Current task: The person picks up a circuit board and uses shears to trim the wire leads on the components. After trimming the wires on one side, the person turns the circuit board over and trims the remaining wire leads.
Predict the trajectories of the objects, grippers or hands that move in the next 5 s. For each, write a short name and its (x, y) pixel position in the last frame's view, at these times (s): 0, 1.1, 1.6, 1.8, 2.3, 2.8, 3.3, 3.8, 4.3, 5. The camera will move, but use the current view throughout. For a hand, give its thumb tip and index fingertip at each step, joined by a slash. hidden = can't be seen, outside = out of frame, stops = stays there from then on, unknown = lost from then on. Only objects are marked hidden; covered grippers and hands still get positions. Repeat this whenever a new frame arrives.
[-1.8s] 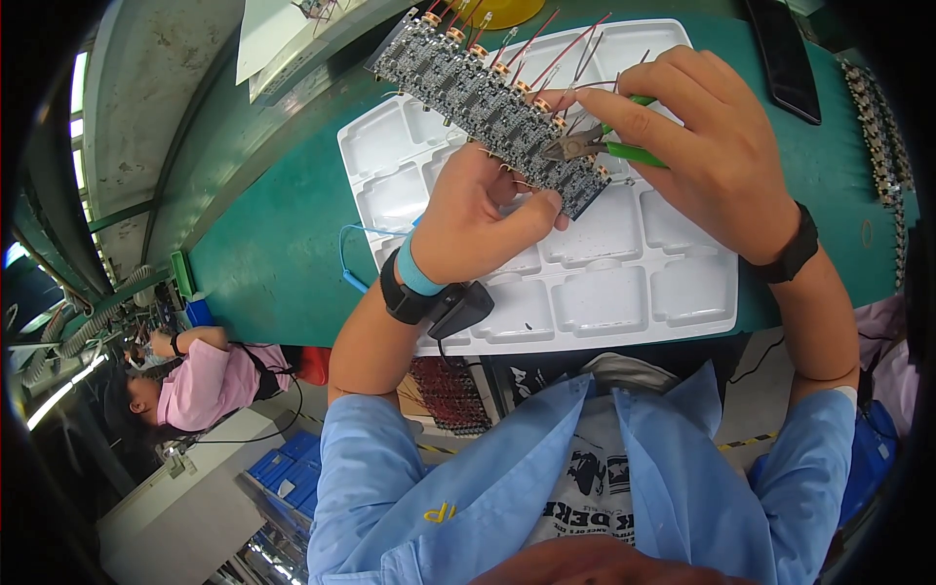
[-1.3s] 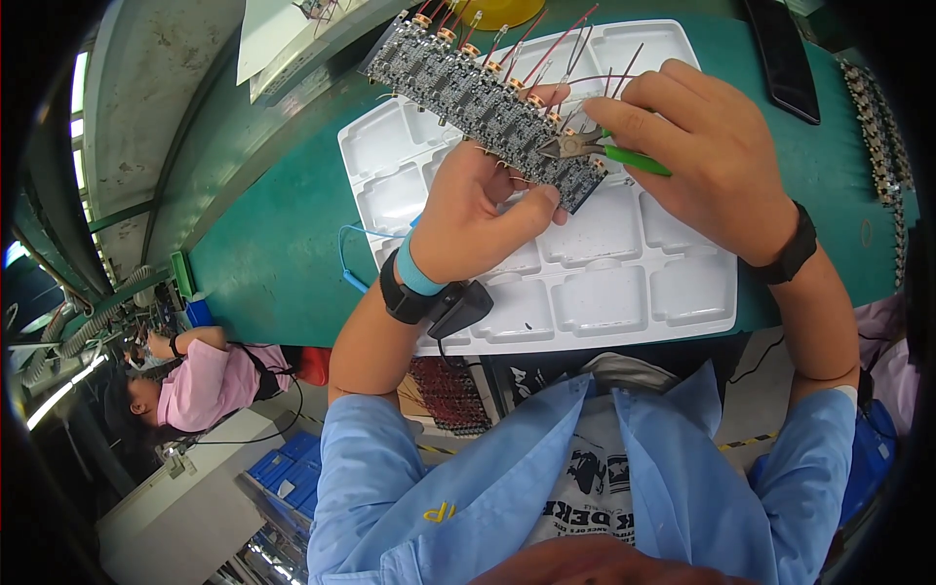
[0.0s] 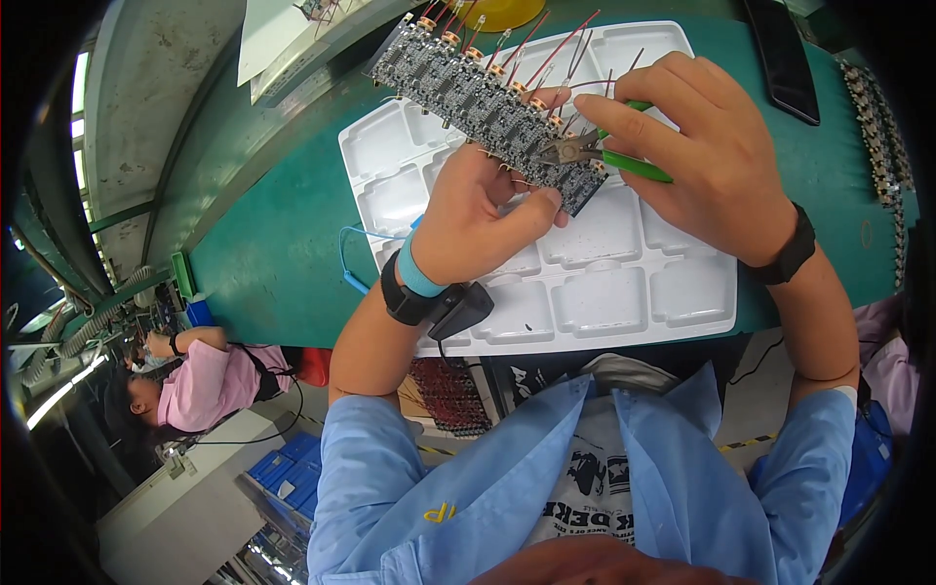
circuit board strip with red wires: (488, 116) (498, 117) (501, 118) (502, 117) (501, 118) (504, 120) (511, 122) stops
left hand: (554, 196)/(554, 93) (556, 206)/(569, 152) (562, 208)/(574, 162) (562, 209)/(573, 160) (561, 207)/(575, 166) (564, 207)/(575, 157) (560, 213)/(573, 169) (569, 216)/(578, 182) (568, 216)/(577, 177) (567, 215)/(577, 129)
right hand: (641, 156)/(589, 105) (637, 145)/(587, 100) (638, 146)/(595, 100) (639, 153)/(595, 108) (636, 146)/(591, 99) (637, 148)/(595, 107) (635, 138)/(589, 91) (634, 138)/(587, 90) (632, 153)/(590, 107) (637, 145)/(591, 96)

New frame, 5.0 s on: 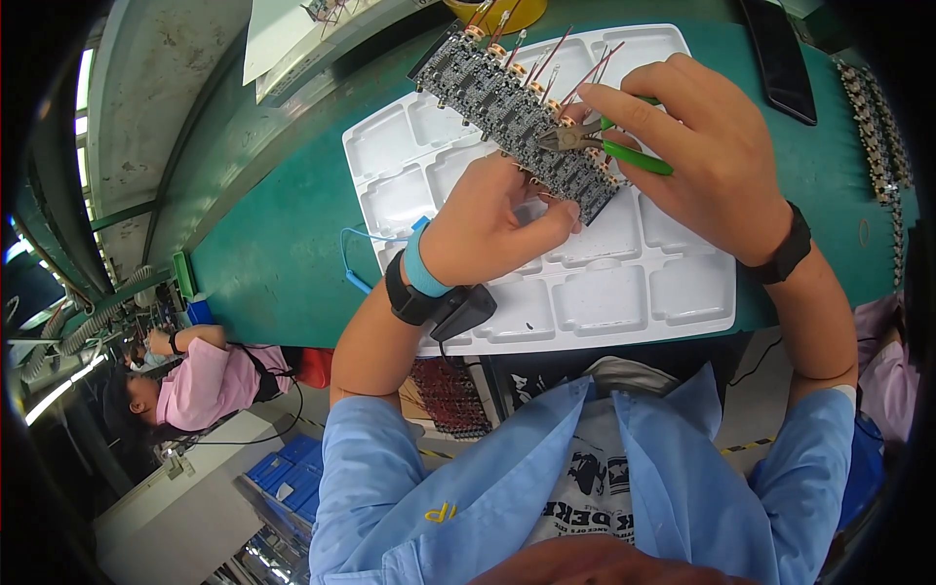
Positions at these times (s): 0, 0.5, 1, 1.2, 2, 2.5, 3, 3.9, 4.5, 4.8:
left hand: (569, 213)/(578, 130) (571, 213)/(578, 132) (569, 215)/(578, 174) (569, 217)/(578, 176) (571, 216)/(579, 171) (571, 219)/(574, 190) (575, 218)/(575, 192) (574, 221)/(566, 187) stops

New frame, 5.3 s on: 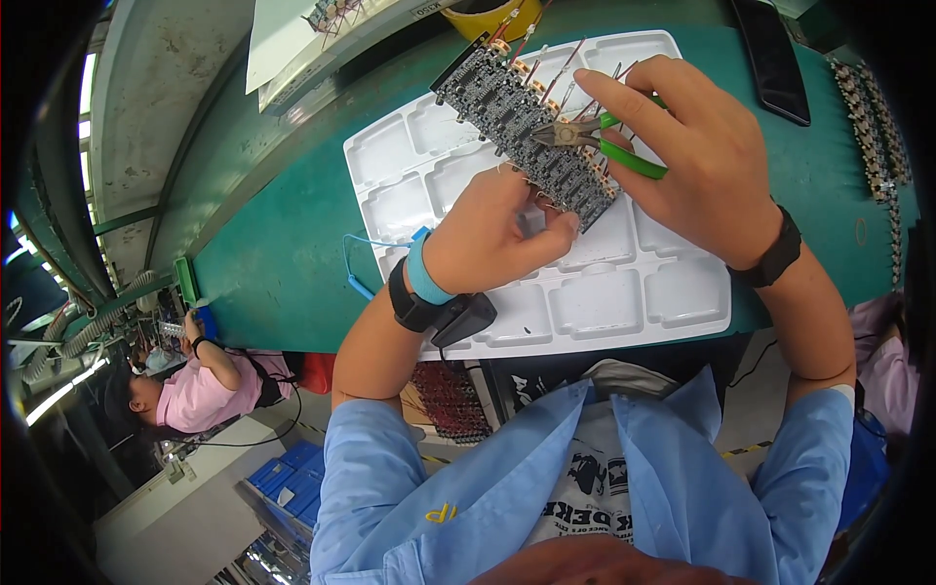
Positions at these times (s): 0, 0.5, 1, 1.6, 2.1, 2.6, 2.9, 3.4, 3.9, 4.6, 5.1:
circuit board strip with red wires: (526, 132) (527, 131) (527, 132) (529, 126) (547, 145) stops
left hand: (570, 230)/(567, 199) (572, 229)/(567, 199) (571, 232)/(565, 201) (548, 190)/(510, 107) (540, 189)/(500, 112) (542, 193)/(494, 105) (542, 192)/(493, 105) (551, 199)/(491, 109) (553, 199)/(492, 107) (555, 206)/(493, 113) (555, 208)/(492, 112)
right hand: (633, 143)/(585, 81) (632, 145)/(586, 84) (617, 152)/(592, 96) (621, 144)/(601, 97) (626, 137)/(607, 88) (629, 134)/(609, 88) (628, 135)/(608, 88) (625, 141)/(607, 92) (633, 154)/(598, 97) (618, 148)/(603, 96) (621, 148)/(607, 95)

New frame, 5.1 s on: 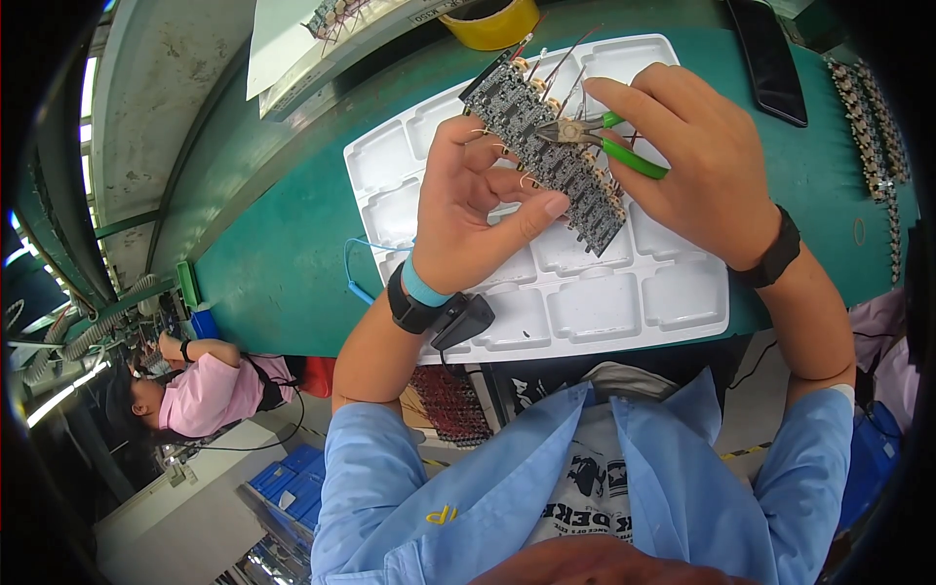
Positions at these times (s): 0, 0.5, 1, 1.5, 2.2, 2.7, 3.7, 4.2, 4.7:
circuit board strip with red wires: (550, 151) (549, 151) (551, 152) (550, 150) (558, 157) (562, 159) (563, 160) (566, 166) (567, 166)
green-handled wire shears: (591, 132) (592, 131) (593, 132) (593, 131) (594, 120) (596, 124) (596, 123) (600, 109) (599, 110)
left hand: (552, 212)/(490, 118) (552, 209)/(507, 120) (554, 211)/(514, 141) (549, 207)/(498, 115) (551, 213)/(493, 105) (555, 219)/(500, 109) (555, 218)/(502, 107) (555, 220)/(493, 98) (558, 225)/(493, 99)
right hand: (617, 151)/(601, 99) (617, 147)/(602, 99) (634, 146)/(591, 87) (633, 146)/(593, 92) (621, 136)/(611, 93) (624, 137)/(612, 97) (625, 139)/(608, 93) (635, 121)/(611, 71) (628, 124)/(616, 80)

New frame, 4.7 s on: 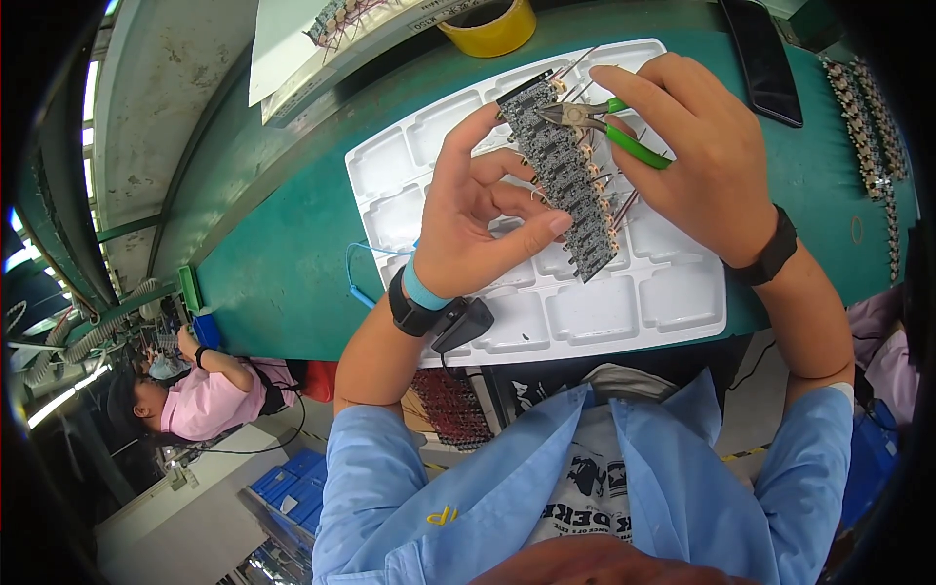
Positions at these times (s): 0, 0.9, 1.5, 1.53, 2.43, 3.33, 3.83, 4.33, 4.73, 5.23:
circuit board strip with red wires: (563, 171) (564, 173) (565, 173) (565, 174) (565, 173) (508, 133) (491, 145) (522, 158) (538, 169) (529, 201)
green-handled wire shears: (594, 116) (596, 114) (594, 118) (594, 118) (596, 114) (603, 115) (623, 120) (583, 197) (582, 194) (595, 222)
left hand: (555, 229)/(491, 105) (555, 233)/(496, 107) (555, 232)/(494, 106) (556, 233)/(494, 106) (554, 231)/(493, 107) (514, 168)/(448, 84) (493, 196)/(496, 113) (502, 229)/(524, 217) (528, 237)/(552, 233) (450, 161)/(477, 103)
right hand: (623, 129)/(610, 85) (625, 134)/(610, 86) (624, 130)/(607, 86) (624, 130)/(607, 86) (623, 131)/(609, 83) (625, 133)/(614, 86) (629, 144)/(606, 83) (604, 190)/(579, 149) (614, 187)/(578, 154) (622, 194)/(588, 173)

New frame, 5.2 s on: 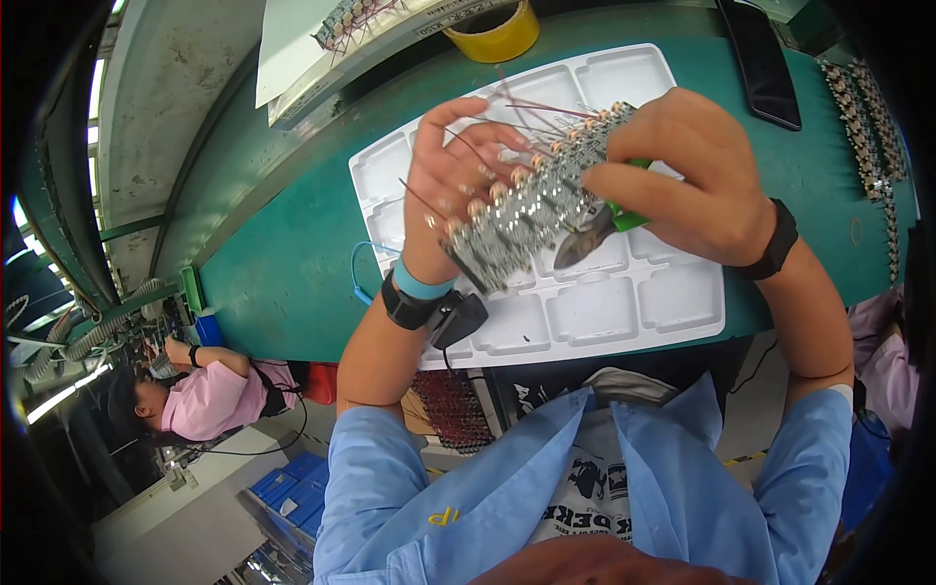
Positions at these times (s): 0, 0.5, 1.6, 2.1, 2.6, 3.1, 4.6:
circuit board strip with red wires: (541, 202) (569, 234) (439, 128) (448, 123) (442, 147) (446, 145) (450, 140)
green-handled wire shears: (607, 222) (624, 260) (609, 117) (605, 118) (606, 116) (609, 118) (600, 121)
left hand: (463, 161)/(489, 104) (535, 248)/(580, 206) (500, 159)/(479, 106) (507, 149)/(496, 115) (522, 171)/(531, 153) (534, 175)/(512, 130) (540, 173)/(535, 133)
right hand: (632, 196)/(601, 173) (629, 233)/(597, 240) (632, 123)/(591, 86) (632, 124)/(582, 87) (639, 130)/(577, 87) (640, 131)/(573, 83) (625, 128)/(572, 95)

